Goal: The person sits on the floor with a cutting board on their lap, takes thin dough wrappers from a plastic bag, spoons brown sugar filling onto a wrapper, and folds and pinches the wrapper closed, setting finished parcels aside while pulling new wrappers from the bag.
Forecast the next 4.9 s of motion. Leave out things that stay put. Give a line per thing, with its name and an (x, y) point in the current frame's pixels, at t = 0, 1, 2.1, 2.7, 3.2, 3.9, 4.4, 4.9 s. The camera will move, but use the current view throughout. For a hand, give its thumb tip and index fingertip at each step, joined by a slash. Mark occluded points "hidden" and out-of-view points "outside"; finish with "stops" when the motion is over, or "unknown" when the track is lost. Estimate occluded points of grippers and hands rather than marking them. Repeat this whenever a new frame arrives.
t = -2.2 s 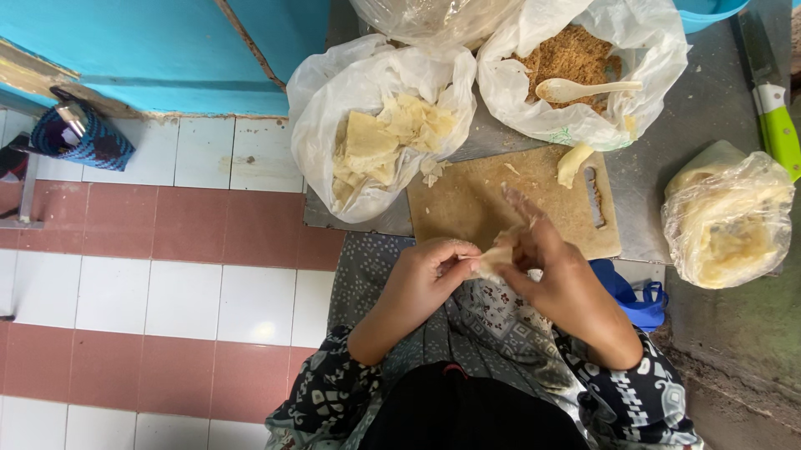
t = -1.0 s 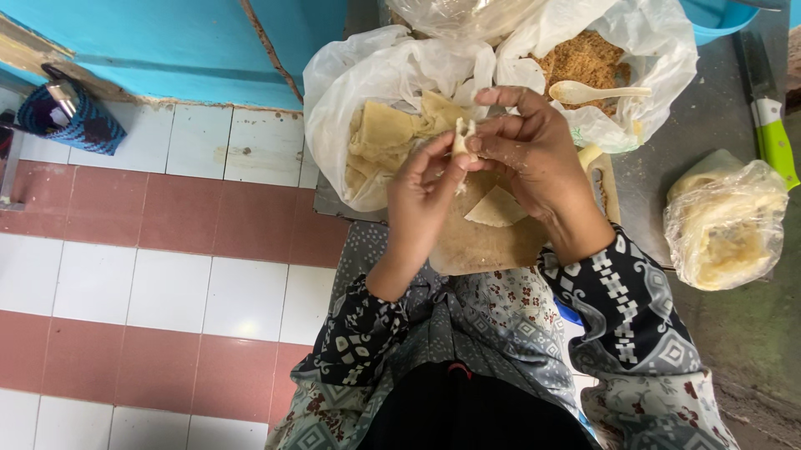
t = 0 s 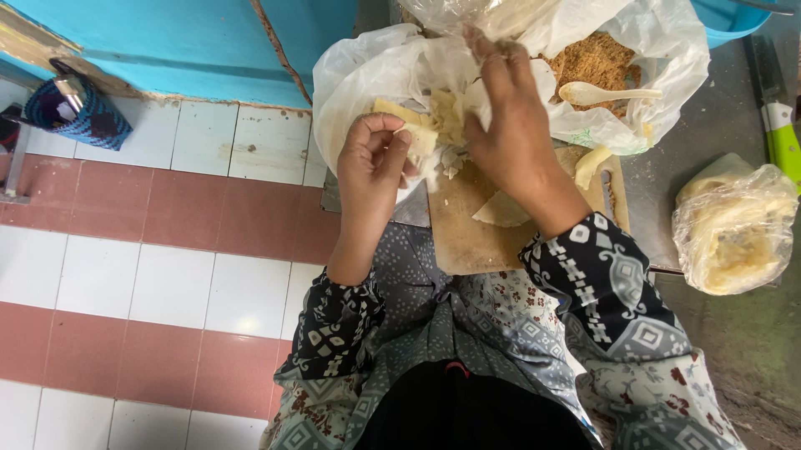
torn dough wrapper piece: (419, 144) (403, 171) (486, 262) (505, 230) (508, 221) stops
left hand: (405, 132)/(399, 126) (386, 174)/(389, 154) (485, 271)/(470, 251) (484, 217)/(485, 189) (460, 215)/(475, 200) (453, 203)/(454, 190) stops
right hand: (481, 106)/(480, 38) (435, 83)/(421, 14) (507, 275)/(525, 223) (516, 223)/(540, 185) (746, 274)/(746, 257) (737, 258)/(714, 247) (744, 291)/(713, 257) (755, 283)/(734, 235)

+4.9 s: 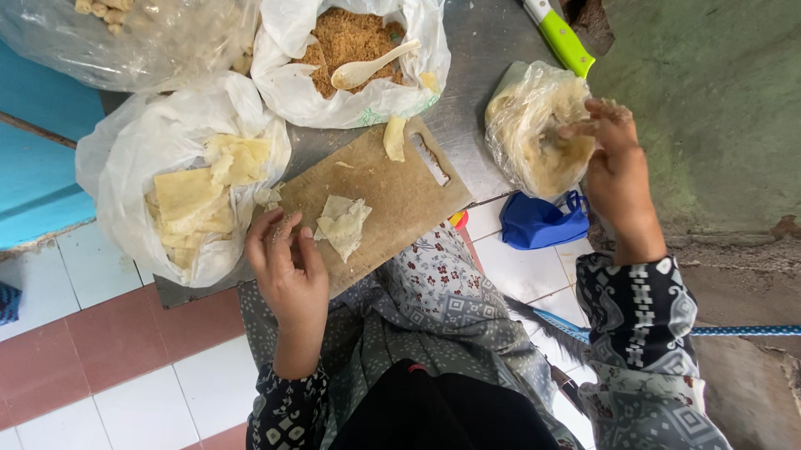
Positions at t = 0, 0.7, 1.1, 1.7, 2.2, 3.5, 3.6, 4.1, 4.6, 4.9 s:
white plastic spoon: (368, 67) (368, 67) (368, 67) (375, 69) (403, 46) (416, 136) (408, 174) (376, 215) (419, 147) (401, 45)
left hand: (304, 230)/(298, 216) (322, 241)/(316, 227) (351, 253)/(343, 234) (345, 239)/(338, 229) (344, 235)/(326, 232) (337, 237)/(314, 213) (338, 235)/(315, 212) (338, 229)/(316, 212) (343, 225)/(327, 207) (348, 223)/(332, 204)
right hand: (599, 162)/(560, 130) (569, 179)/(538, 164) (378, 220)/(335, 197) (391, 45)/(368, 11) (416, 31)/outside (431, 125)/(439, 81) (417, 160)/(423, 119) (399, 245)/(375, 233) (409, 174)/(409, 171) (385, 171)/(368, 109)

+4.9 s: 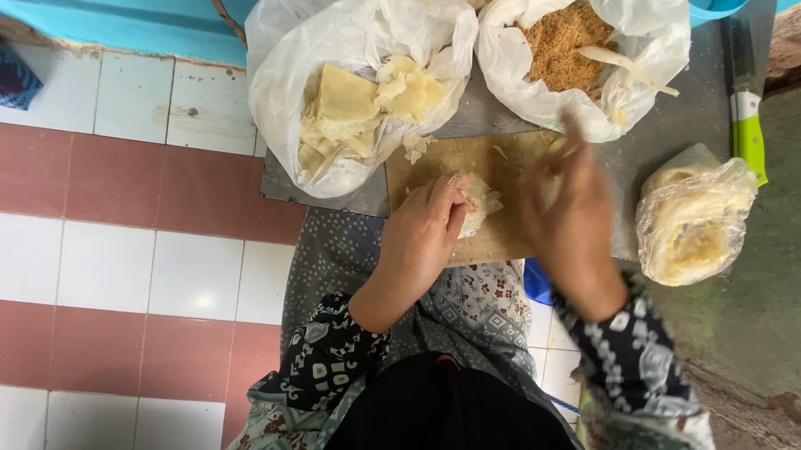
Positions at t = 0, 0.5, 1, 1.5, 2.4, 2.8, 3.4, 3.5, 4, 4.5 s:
triangular dough wrapper: (476, 202) (471, 205) (469, 210) (468, 201) (469, 197) (468, 189) (470, 191) (469, 193) (462, 190) (459, 192)
left hand: (465, 205)/(464, 180) (466, 208)/(460, 199) (451, 224)/(455, 209) (450, 229)/(450, 207) (454, 204)/(446, 196) (454, 202)/(451, 193) (458, 199)/(446, 191) (457, 198)/(447, 191) (446, 206)/(450, 192) (450, 202)/(450, 174)
right hand: (531, 177)/(571, 114) (503, 198)/(545, 134) (484, 224)/(492, 168) (481, 211)/(523, 154) (471, 215)/(496, 160) (471, 201)/(488, 139) (469, 211)/(484, 155) stops

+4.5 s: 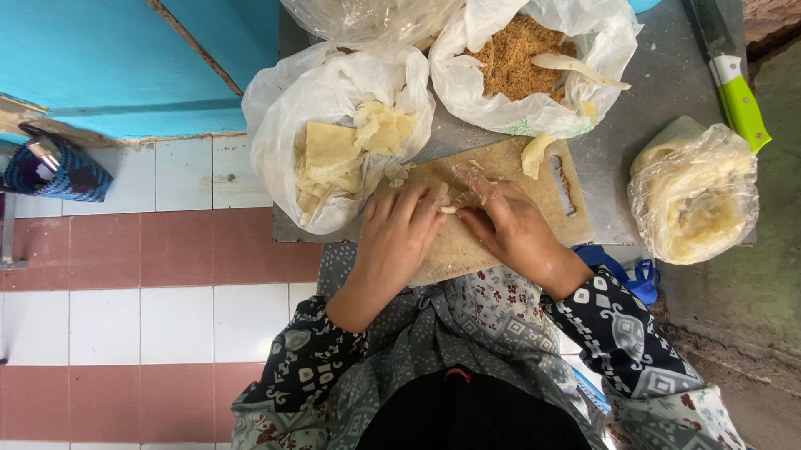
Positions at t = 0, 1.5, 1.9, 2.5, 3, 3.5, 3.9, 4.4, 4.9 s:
triangular dough wrapper: (449, 207) (436, 161) hidden hidden hidden hidden hidden hidden hidden
triangular dough wrapper: hidden hidden hidden (374, 123) (429, 137) (461, 209) (451, 212) (459, 209) (459, 209)
left hand: (444, 219)/(438, 193) (318, 200)/(281, 155) (298, 205)/(266, 179) (325, 166)/(314, 151) (324, 147)/(319, 141) (395, 201)/(391, 187) (427, 208)/(418, 199) (438, 205)/(431, 193) (468, 203)/(460, 169)
right hand: (461, 218)/(461, 170) (451, 160)/(455, 98) unknown

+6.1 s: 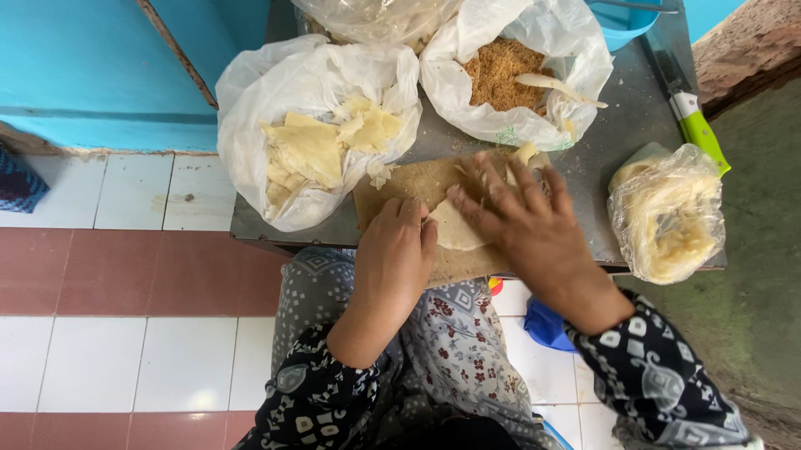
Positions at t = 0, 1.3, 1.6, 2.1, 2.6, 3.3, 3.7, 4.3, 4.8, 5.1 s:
white plastic spoon: (556, 86) (546, 95) (544, 96) (565, 111) (496, 227) (543, 95) (565, 96) stops
left hand: (432, 222)/(421, 216) (430, 214)/(424, 208) (433, 219)/(428, 200) (426, 218)/(423, 193) (420, 223)/(420, 193) (447, 229)/(444, 193) (443, 233)/(437, 203) (446, 234)/(443, 214) (443, 252)/(441, 229) (441, 240)/(440, 227)
right hand: (496, 229)/(452, 191) (569, 87)/(577, 57) (565, 88)/(576, 64) (587, 106)/(619, 87) (517, 230)/(535, 211) (570, 126)/(570, 69) (485, 244)/(503, 173) (469, 237)/(474, 181) (471, 251)/(481, 202) (463, 233)/(496, 190)

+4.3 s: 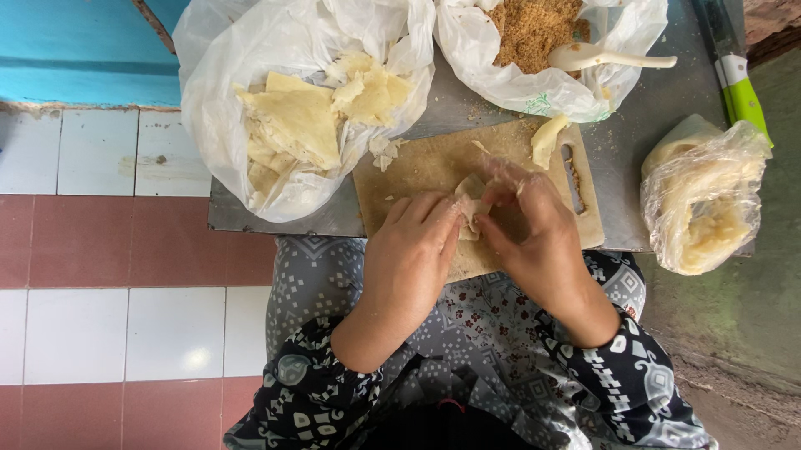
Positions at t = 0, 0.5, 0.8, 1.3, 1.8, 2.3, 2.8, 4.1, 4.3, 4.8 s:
thin dough wrapper: hidden hidden hidden hidden hidden hidden hidden (259, 109) (259, 109) (309, 110)
left hand: (459, 220)/(456, 198) (456, 241)/(455, 216) (452, 226)/(452, 212) (451, 224)/(448, 206) (450, 203)/(438, 197) (449, 215)/(449, 198) (453, 204)/(469, 158) (64, 50)/(20, 23) (125, 59)/(124, 55) (299, 95)/(292, 93)
right hand: (482, 222)/(493, 159) (485, 239)/(503, 186) (475, 216)/(515, 168) (471, 217)/(495, 165) (471, 214)/(486, 161) (467, 221)/(490, 164) (471, 210)/(498, 154) unknown

